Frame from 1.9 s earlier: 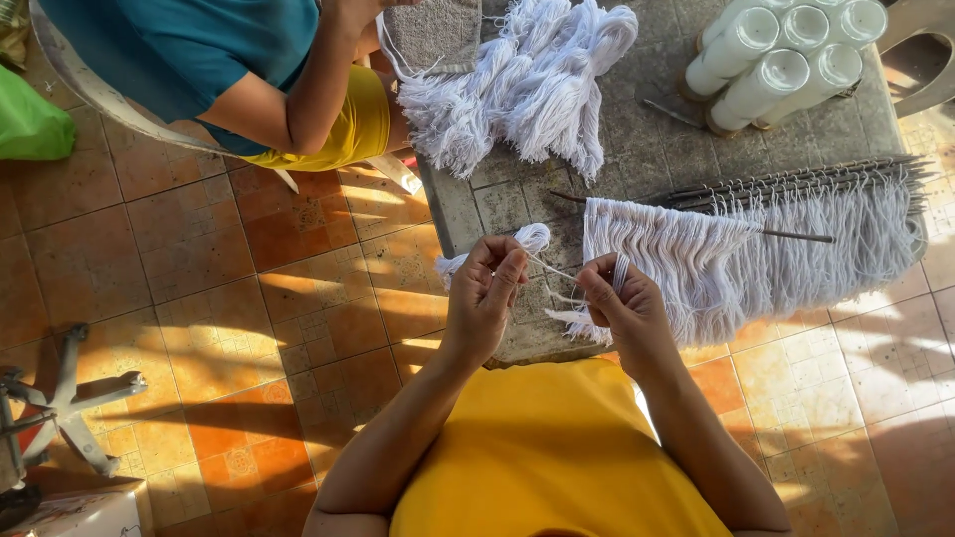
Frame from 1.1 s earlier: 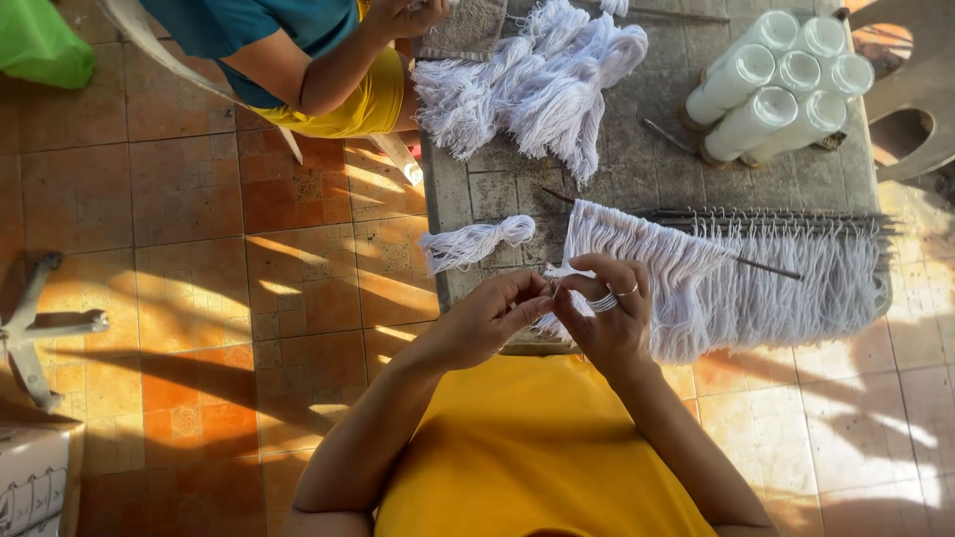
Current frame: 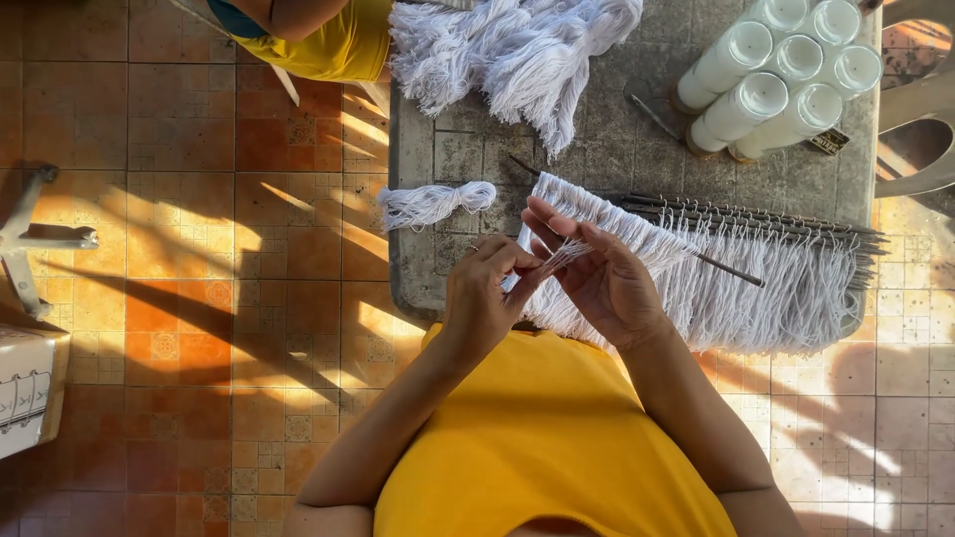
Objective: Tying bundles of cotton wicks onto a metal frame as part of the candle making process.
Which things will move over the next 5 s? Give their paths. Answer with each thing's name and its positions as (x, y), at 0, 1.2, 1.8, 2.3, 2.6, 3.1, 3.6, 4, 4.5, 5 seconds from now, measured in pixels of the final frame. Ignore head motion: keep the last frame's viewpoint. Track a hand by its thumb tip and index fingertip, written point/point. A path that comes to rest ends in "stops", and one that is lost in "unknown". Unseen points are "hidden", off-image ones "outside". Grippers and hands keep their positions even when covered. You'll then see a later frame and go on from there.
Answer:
thin bunch of white cotton wicks: (567, 255) (460, 265) (474, 246) (485, 242) (497, 243) (545, 255) (500, 223) (501, 215) (523, 239) (569, 193)
left hand: (547, 267)/(541, 267) (451, 257)/(462, 246) (476, 223)/(464, 220) (478, 252)/(472, 249) (469, 268)/(467, 268) (460, 218)/(461, 195) (449, 231)/(455, 211) (449, 229)/(456, 210) (454, 216)/(459, 210) (499, 209)/(527, 195)
right hand: (588, 225)/(552, 220) (480, 243)/(465, 273) (491, 223)/(479, 247) (496, 209)/(465, 211) (522, 206)/(497, 200) (563, 233)/(558, 255) (473, 228)/(479, 224) (474, 217)/(484, 218) (499, 253)/(501, 252) (532, 197)/(535, 202)

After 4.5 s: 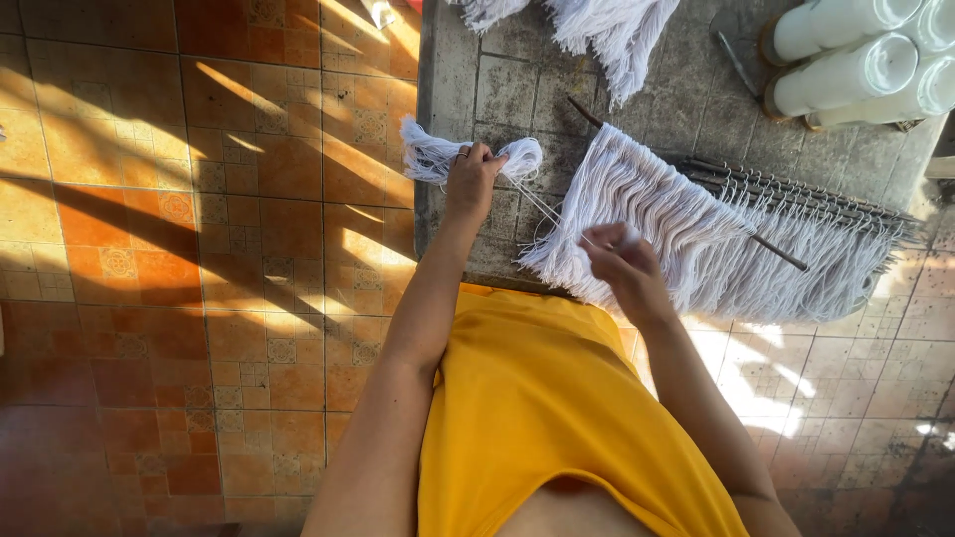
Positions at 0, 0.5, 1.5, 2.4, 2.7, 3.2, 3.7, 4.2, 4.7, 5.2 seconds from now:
thin bunch of white cotton wicks: (624, 237) (724, 211) (581, 235) (746, 230) (645, 224) (659, 269) (689, 273) (675, 267) (667, 253) (665, 258)
left hand: (497, 167)/(504, 161) (622, 214)/(660, 200) (519, 233)/(511, 232) (553, 218)/(552, 218) (589, 241)/(590, 234) (587, 258)/(588, 254) (613, 283)/(607, 275) (615, 271)/(609, 268) (629, 277)/(632, 271) (589, 241)/(583, 245)
right hand: (590, 250)/(592, 248) (674, 209)/(674, 214) (557, 262)/(556, 245) (681, 225)/(718, 190) (600, 232)/(603, 221) (595, 293)/(594, 283) (621, 273)/(623, 266) (623, 277)/(625, 275) (638, 244)/(620, 259) (630, 253)/(617, 263)

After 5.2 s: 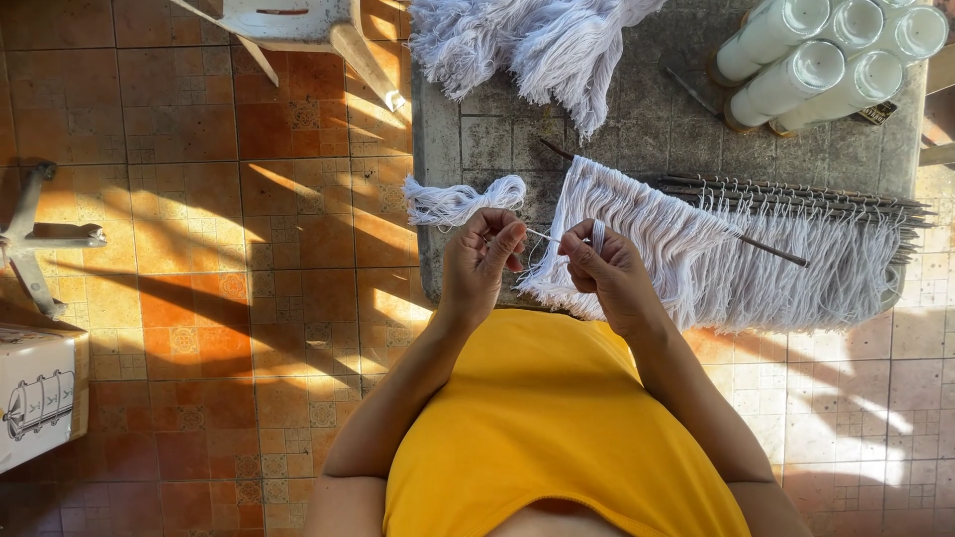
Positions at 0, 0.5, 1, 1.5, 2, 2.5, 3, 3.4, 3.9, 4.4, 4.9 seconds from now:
thin bunch of white cotton wicks: (595, 234) (591, 238) (597, 236) (597, 232) (595, 227) (561, 239) (570, 236) (559, 240) (554, 252) (558, 256) (516, 201)
left hand: (522, 225)/(523, 232) (533, 234)/(532, 241) (541, 244)/(538, 244) (538, 273)/(538, 272) (534, 267)/(535, 266) (533, 222)/(531, 216) (547, 251)/(534, 253) (551, 238)/(553, 236) (564, 266)/(552, 259) (477, 281)/(472, 287) (479, 216)/(485, 209)
right hand: (569, 236)/(561, 247) (538, 254)/(542, 249) (547, 248)/(548, 243) (555, 240)/(552, 238) (547, 241)/(560, 245) (561, 250)/(548, 260) (597, 205)/(566, 196) (563, 235)/(539, 242) (571, 218)/(541, 223) (595, 209)/(592, 218) (500, 217)/(503, 214)

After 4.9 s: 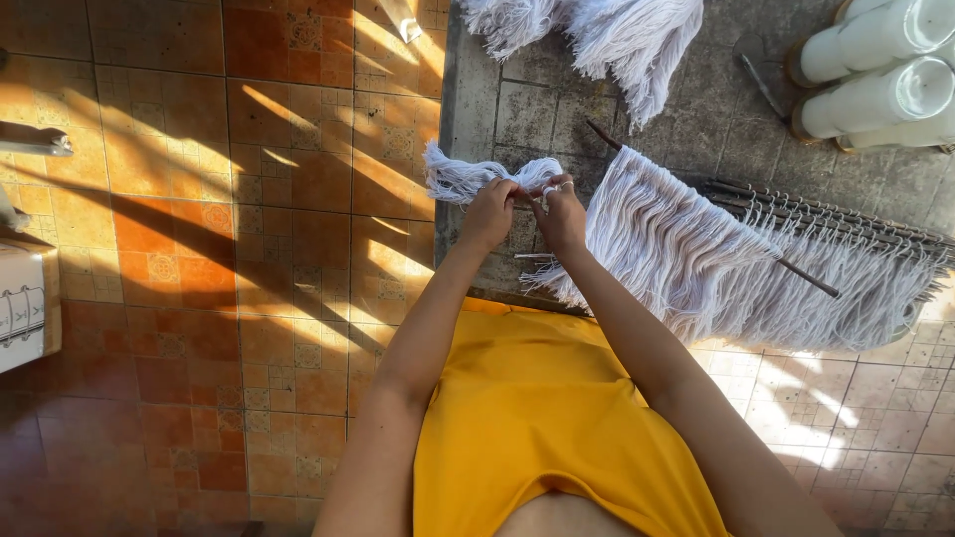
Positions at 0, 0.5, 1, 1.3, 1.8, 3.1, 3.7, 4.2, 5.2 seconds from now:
thin bunch of white cotton wicks: (554, 186) (591, 259) (705, 208) (684, 233) (668, 239) (653, 248) (636, 242) (826, 233) (665, 238)
left hand: (513, 200)/(520, 193) (511, 193)/(524, 192) (634, 238)/(668, 227) (560, 226)/(570, 239) (469, 225)/(474, 222) (497, 262)/(487, 261) (619, 268)/(629, 216) (514, 207)/(512, 205) (607, 258)/(611, 254)
right hand: (533, 202)/(537, 199) (577, 274)/(578, 286) (642, 216)/(666, 209) (682, 201)/(688, 201) (659, 224)/(667, 230) (648, 235)/(656, 238) (605, 253)/(614, 237) (811, 207)/(807, 210) (611, 268)/(612, 260)

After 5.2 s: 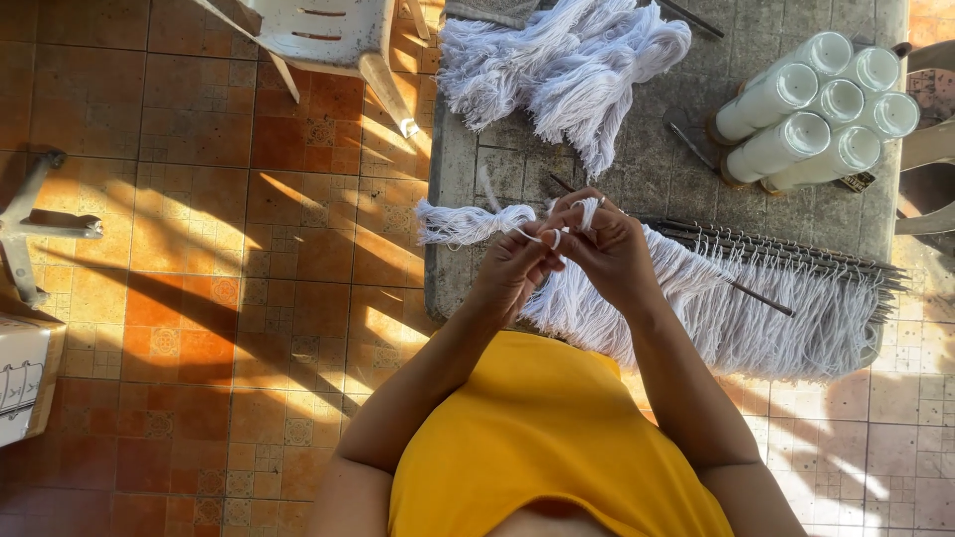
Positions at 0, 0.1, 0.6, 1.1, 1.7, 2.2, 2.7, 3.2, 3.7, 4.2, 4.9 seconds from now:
thin bunch of white cotton wicks: (585, 215) (595, 219) (608, 210) (588, 226) (583, 229) (591, 222) (565, 244) (584, 232) (638, 260) (554, 236) (548, 234)
left hand: (548, 241)/(553, 240) (544, 231)/(545, 227) (571, 269)/(566, 267) (557, 235)/(557, 229) (538, 225)/(542, 236) (548, 247)/(545, 248) (545, 223)/(543, 222) (555, 247)/(535, 233) (503, 270)/(499, 282) (496, 234)/(498, 230) (500, 239)/(506, 228)
right hand: (542, 232)/(544, 228) (551, 236)/(553, 235) (570, 221)/(576, 222) (565, 234)/(566, 234) (572, 229)/(565, 248) (584, 224)/(553, 224) (562, 262)/(551, 274) (618, 217)/(571, 195) (708, 215)/(687, 232) (534, 250)/(534, 245) (522, 240)/(526, 240)

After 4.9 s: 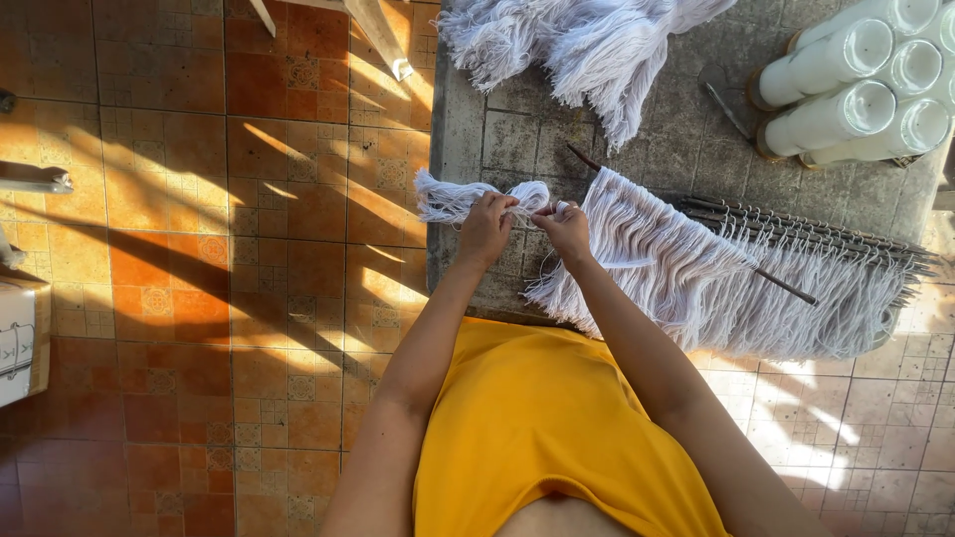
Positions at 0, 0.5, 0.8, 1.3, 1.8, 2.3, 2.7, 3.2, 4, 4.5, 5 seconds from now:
thin bunch of white cotton wicks: (563, 210) (570, 222) (637, 260) (696, 206) (729, 205) (573, 299) (605, 244) (628, 243) (620, 258) (785, 231) (650, 250)
left hand: (510, 217)/(517, 205) (521, 209)/(523, 211) (524, 209)/(526, 213) (590, 230)/(613, 232) (481, 205)/(475, 184) (544, 174)/(567, 180) (596, 261)/(587, 253) (576, 295)/(576, 288) (609, 267)/(602, 263) (526, 241)/(531, 241) (604, 262)/(608, 257)
right hand: (534, 217)/(538, 217) (546, 241)/(548, 236) (636, 276)/(627, 278) (656, 219)/(652, 206) (693, 203)/(690, 199) (554, 306)/(553, 303) (597, 249)/(579, 240) (610, 242)/(609, 243) (587, 272)/(593, 273) (745, 201)/(748, 211) (592, 263)/(605, 251)

